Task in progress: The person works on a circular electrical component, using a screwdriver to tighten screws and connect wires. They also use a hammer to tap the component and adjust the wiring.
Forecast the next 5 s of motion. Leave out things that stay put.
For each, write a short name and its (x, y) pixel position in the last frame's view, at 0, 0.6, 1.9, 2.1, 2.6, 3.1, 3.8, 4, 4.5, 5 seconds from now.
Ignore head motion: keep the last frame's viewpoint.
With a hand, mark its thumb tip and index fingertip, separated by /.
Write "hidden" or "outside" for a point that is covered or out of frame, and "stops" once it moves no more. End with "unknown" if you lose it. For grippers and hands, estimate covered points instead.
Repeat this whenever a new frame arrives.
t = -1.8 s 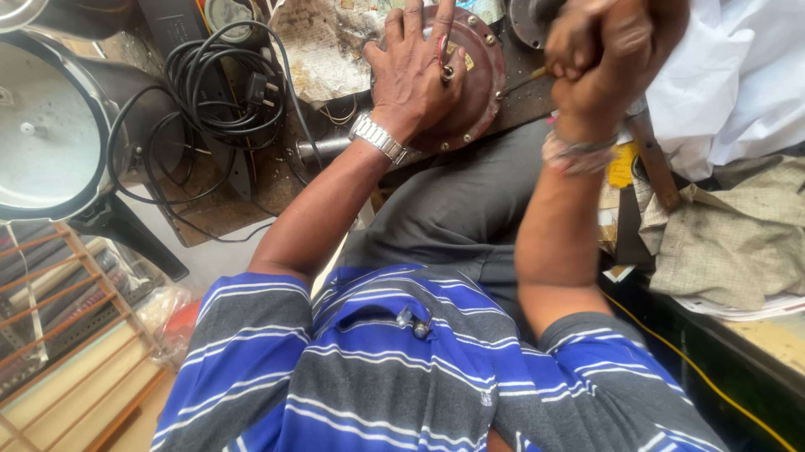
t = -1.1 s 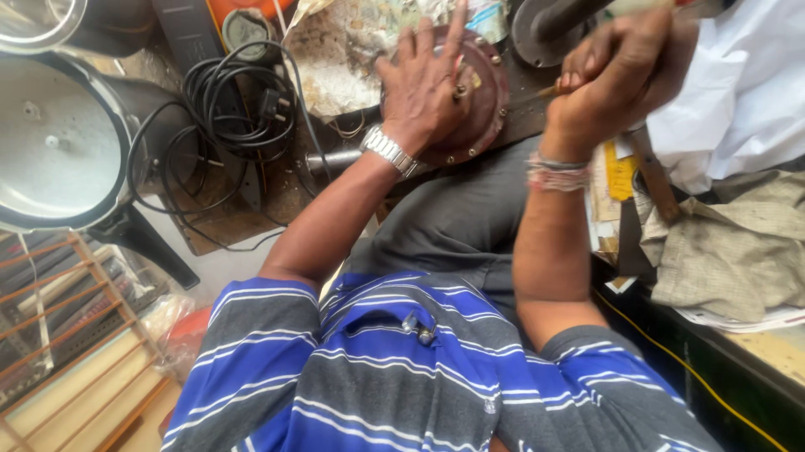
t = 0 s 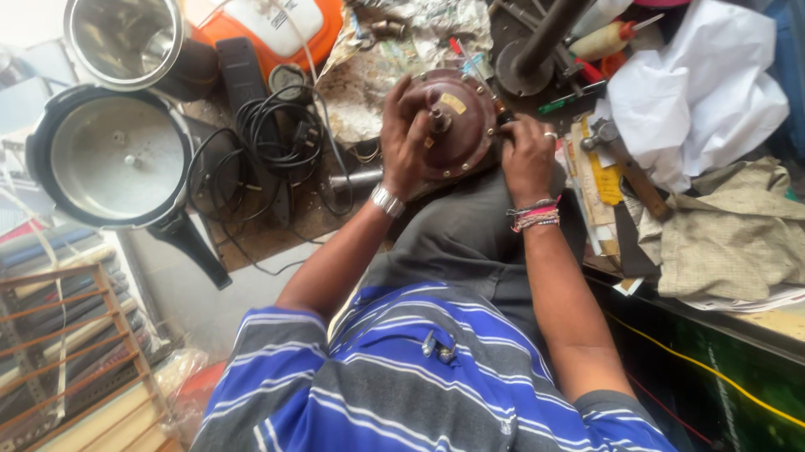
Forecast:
round maroon fan motor: (444, 123) (428, 132) (437, 132) (439, 133) (435, 132) (427, 143) (432, 134) (432, 122) (438, 107) (414, 119)
wooden-handled hammer: (628, 167) (628, 167) (628, 167) (628, 167) (613, 166) (609, 169) (604, 174) (543, 172) (581, 174) (555, 152)
left hand: (423, 113)/(404, 73) (448, 78)/(452, 105) (466, 77)/(461, 102) (474, 82)/(455, 110) (456, 87)/(452, 104) (429, 142)/(403, 80) (408, 106)/(423, 92) (424, 105)/(455, 83) (476, 149)/(470, 95) (429, 110)/(423, 81)
right hand: (507, 136)/(510, 123) (476, 138)/(483, 122) (530, 225)/(534, 212) (576, 209)/(578, 203) (619, 199)/(626, 189) (608, 198)/(630, 181) (565, 202)/(582, 180) (520, 200)/(524, 176) (516, 194)/(533, 165) (519, 186)/(531, 162)

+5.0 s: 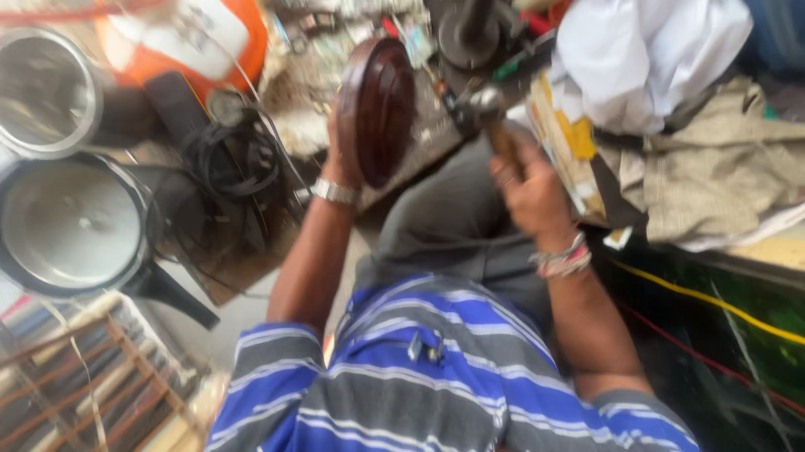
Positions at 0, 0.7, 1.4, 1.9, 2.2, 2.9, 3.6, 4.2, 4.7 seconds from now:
round maroon fan motor: (379, 110) (408, 128) (402, 123) (419, 116) (419, 112) (421, 112) (419, 114) stops
black-handled screwdriver: (444, 93) (444, 93) (465, 91) (501, 104) (499, 90) (494, 71) (475, 80) (465, 76) (470, 81)
wooden-handled hammer: (501, 138) (586, 140) stops
left hand: (391, 98)/(379, 68) (421, 113)/(376, 60) (421, 150)/(380, 84) (451, 113)/(406, 62) (452, 111)/(410, 63) (453, 110)/(409, 62) (452, 102)/(402, 58) (437, 97)/(404, 67) (439, 91)/(399, 59)
right hand: (496, 161)/(505, 132) (502, 150)/(504, 122) (475, 99)/(500, 79) (582, 59)/(567, 72) (564, 46)/(554, 57) (546, 30)/(543, 19) (509, 40)/(496, 51) (507, 8)/(507, 29) outside/(524, 8)

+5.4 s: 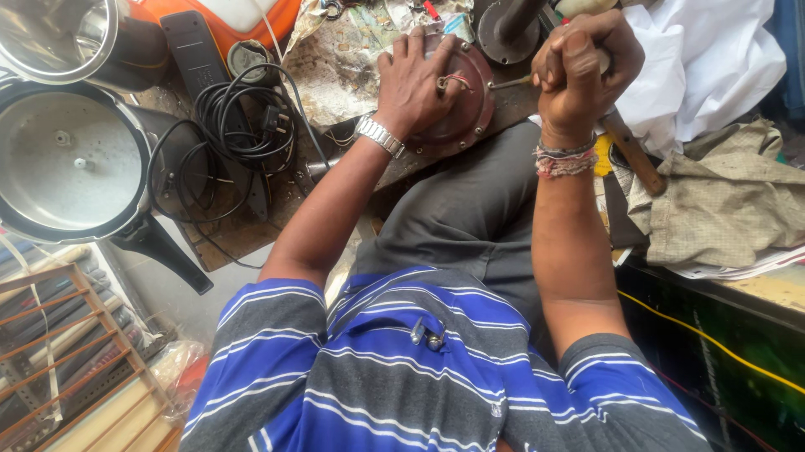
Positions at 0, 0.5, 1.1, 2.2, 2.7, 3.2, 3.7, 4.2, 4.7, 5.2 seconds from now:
black-handled screwdriver: (537, 78) (547, 57) (549, 59) (521, 74) (535, 97) (528, 74) (514, 73) (515, 70) (506, 64) (545, 61)
left hand: (453, 83)/(448, 33) (455, 82)/(449, 30) (456, 82)/(449, 29) (456, 89)/(450, 13) (451, 78)/(441, 12) (451, 76)/(452, 18) (453, 79)/(456, 20) (452, 80)/(457, 23) (457, 78)/(456, 17) (457, 75)/(456, 9)
right hand: (579, 38)/(567, 49) (604, 16)/(594, 3) (613, 22)/(597, 7) (584, 6)/(574, 22) (601, 45)/(585, 53) (581, 28)/(568, 38) (567, 51)/(548, 60) (576, 42)/(555, 56) (569, 22)/(550, 33) outside/(588, 13)

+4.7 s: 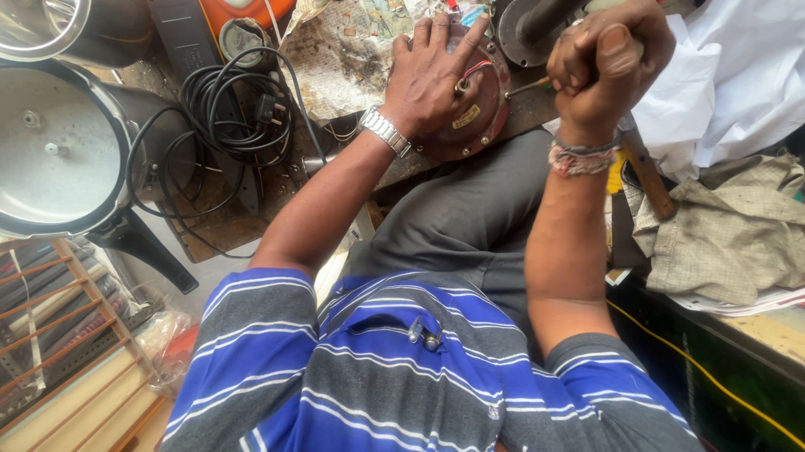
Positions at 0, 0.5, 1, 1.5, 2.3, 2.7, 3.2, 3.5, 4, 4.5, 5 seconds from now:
round maroon fan motor: (453, 97) (459, 98) (459, 97) (449, 111) (447, 117) (449, 119) (448, 122) (447, 119) (450, 118) (449, 114) (449, 111)
black-handled screwdriver: (551, 80) (586, 77) (665, 94) (593, 38) stops
left hand: (478, 77)/(485, 10) (479, 73)/(486, 1) (476, 109)/(461, 31) (398, 118)/(392, 89) (463, 92)/(465, 78) (467, 98)/(476, 81) (469, 99)/(474, 86) (463, 105)/(469, 91) (458, 80)/(464, 69) (432, 67)/(435, 67) (416, 75)/(425, 69)
right hand: (621, 35)/(593, 43) (663, 12)/(640, 25) (664, 119)/(692, 111) (596, 78)/(625, 56) (509, 125)/(510, 117) (488, 91)/(482, 84) (489, 93)/(491, 82) (478, 89)/(481, 103) (469, 80)/(476, 63) (459, 121)/(462, 115) (646, 27)/outside

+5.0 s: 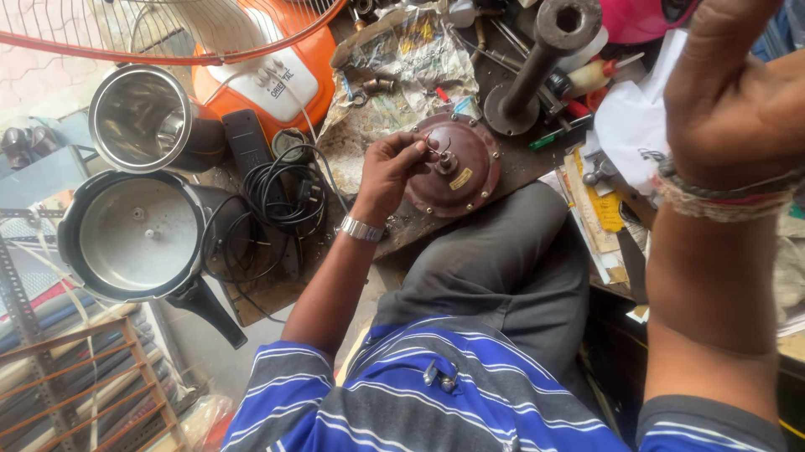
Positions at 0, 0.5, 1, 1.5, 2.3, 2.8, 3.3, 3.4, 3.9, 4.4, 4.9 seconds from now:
small green screwdriver: (555, 136) (555, 136) (555, 136) (555, 136) (555, 136) (555, 136) (551, 149) (546, 152) (530, 160) (521, 173) (487, 179)
left hand: (420, 142)/(427, 138) (435, 153)/(436, 149) (416, 139)/(421, 139) (417, 169)/(417, 165) (425, 171)/(424, 163) (422, 167)/(420, 160) (428, 166)/(429, 157) (430, 166)/(433, 152) (449, 164)/(451, 149) (453, 165)/(452, 145) (463, 150)/(454, 148)
right hand: (584, 85)/(615, 31) (438, 159)/(442, 150) (494, 168)/(495, 165) (549, 149)/(547, 129) (549, 155)/(542, 140) (552, 144)/(549, 143) (549, 147)/(542, 144) (547, 150)/(544, 147) (523, 160)/(540, 150) (536, 167)/(541, 160) (495, 181)/(495, 165)

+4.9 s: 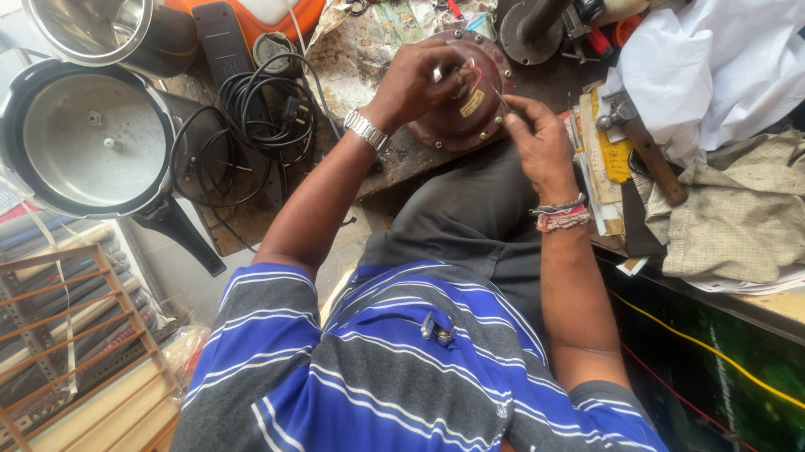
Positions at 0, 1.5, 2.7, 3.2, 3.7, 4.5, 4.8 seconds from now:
small green screwdriver: (509, 108) (475, 96) (478, 86) (486, 97) (489, 102) (475, 100) (475, 96)
left hand: (472, 73)/(461, 70) (463, 66)/(453, 65) (459, 67)/(454, 61) (466, 66)/(452, 64) (474, 67)/(441, 65) (465, 65)/(459, 64) (462, 69)/(456, 62)
right hand: (505, 115)/(507, 95) (477, 100)/(472, 82) (479, 89)/(473, 76) (480, 99)/(476, 85) (480, 97)/(483, 83) (484, 102)/(461, 89) (486, 105)/(457, 90)

